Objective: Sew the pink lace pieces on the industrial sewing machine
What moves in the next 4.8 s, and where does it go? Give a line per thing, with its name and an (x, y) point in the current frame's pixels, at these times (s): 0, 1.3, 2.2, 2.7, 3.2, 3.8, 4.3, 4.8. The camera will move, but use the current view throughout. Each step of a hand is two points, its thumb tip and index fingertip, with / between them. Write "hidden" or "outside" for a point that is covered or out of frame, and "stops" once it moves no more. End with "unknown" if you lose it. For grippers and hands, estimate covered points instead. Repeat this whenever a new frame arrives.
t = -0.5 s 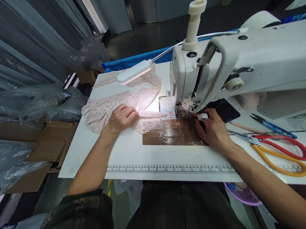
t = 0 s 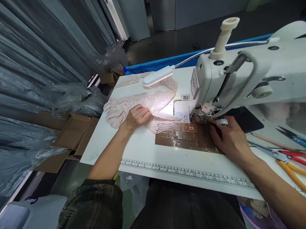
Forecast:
pink lace piece: (160, 123) (175, 96) (172, 99) stops
pink lace piece: (123, 107) (123, 107) (126, 111) (167, 152) (181, 172) (194, 140) (179, 142) (176, 140)
left hand: (152, 116)/(147, 121) (174, 95)/(174, 94) (138, 110)/(137, 115) (176, 137)/(169, 143) (182, 153)/(178, 135) (178, 133)/(181, 130) (185, 138)/(182, 127) (179, 138)/(179, 123)

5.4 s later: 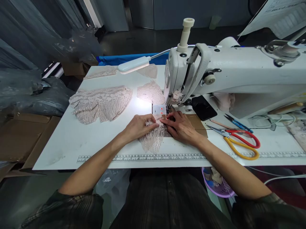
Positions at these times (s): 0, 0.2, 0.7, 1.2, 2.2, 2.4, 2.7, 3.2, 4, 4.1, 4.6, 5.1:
left hand: (158, 125)/(154, 124) (154, 120)/(144, 126) (158, 130)/(158, 124) (151, 124)/(155, 121) (154, 135)/(158, 125) (153, 133)/(157, 124) (154, 135)/(157, 125) (156, 138)/(157, 128) (154, 133)/(155, 119) (154, 134)/(154, 124) (156, 149)/(159, 144) (156, 145)/(157, 146)

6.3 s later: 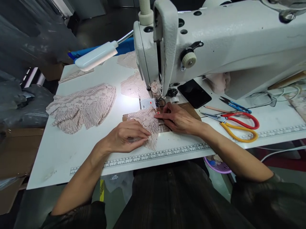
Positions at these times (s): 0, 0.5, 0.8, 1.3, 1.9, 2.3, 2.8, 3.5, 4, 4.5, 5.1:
pink lace piece: (146, 124) (146, 124) (145, 124) (147, 128) (148, 125) (149, 124) (149, 124) (149, 123) (149, 118) (149, 115) (148, 109)
left hand: (148, 140)/(152, 142) (150, 142)/(154, 143) (152, 144)/(155, 137) (153, 123)/(154, 116) (154, 118)/(156, 110) (154, 118)/(156, 109) (154, 118)/(157, 110) (155, 119)/(158, 115) (154, 118)/(157, 111) (154, 113)/(157, 106) (149, 116)/(151, 111)
right hand: (164, 120)/(154, 120) (166, 123)/(154, 123) (165, 128)/(154, 128) (164, 128)/(154, 128) (165, 124)/(155, 123) (164, 123)/(156, 122) (164, 123)/(155, 122) (165, 122)/(155, 122) (164, 119)/(154, 115) (163, 115)/(154, 110) (171, 111)/(165, 108)

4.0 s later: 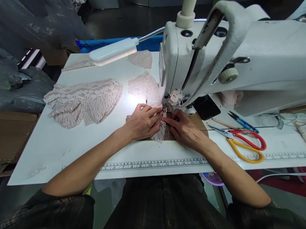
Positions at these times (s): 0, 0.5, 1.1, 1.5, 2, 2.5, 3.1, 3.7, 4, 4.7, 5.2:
pink lace piece: (155, 123) (155, 119) (156, 113) (157, 112) (156, 116) (154, 116) (155, 111) (154, 113) (155, 112) (153, 110) (152, 108)
left hand: (160, 123)/(164, 116) (161, 119)/(164, 111) (156, 122)/(158, 116) (159, 129)/(157, 130) (160, 133)/(157, 130) (163, 130)/(160, 125) (160, 128)/(163, 128) (159, 132)/(159, 133) (158, 133)/(160, 134) (156, 137)/(158, 135) (158, 134)/(161, 128)
right hand: (170, 126)/(161, 121) (170, 122)/(161, 115) (179, 119)/(172, 115) (179, 119)/(172, 115) (170, 129)/(165, 121) (164, 129)/(163, 127) (169, 134)/(159, 130) (172, 126)/(162, 121) (172, 125)/(162, 121) (171, 125)/(162, 119) (170, 124)/(163, 117)

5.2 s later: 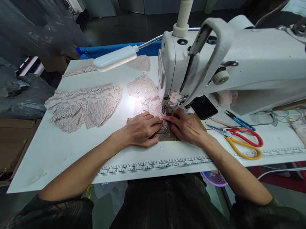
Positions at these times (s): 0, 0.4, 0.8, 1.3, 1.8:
pink lace piece: (152, 109) (150, 106) (150, 104) (149, 102) (150, 100)
left hand: (159, 135)/(161, 129) (160, 132)/(163, 124) (160, 130)/(163, 120) (161, 129)/(162, 117) (162, 128)/(162, 114)
right hand: (170, 124)/(163, 118) (171, 123)/(163, 117) (170, 123)/(163, 116) (170, 122)/(162, 116) (176, 114)/(173, 118)

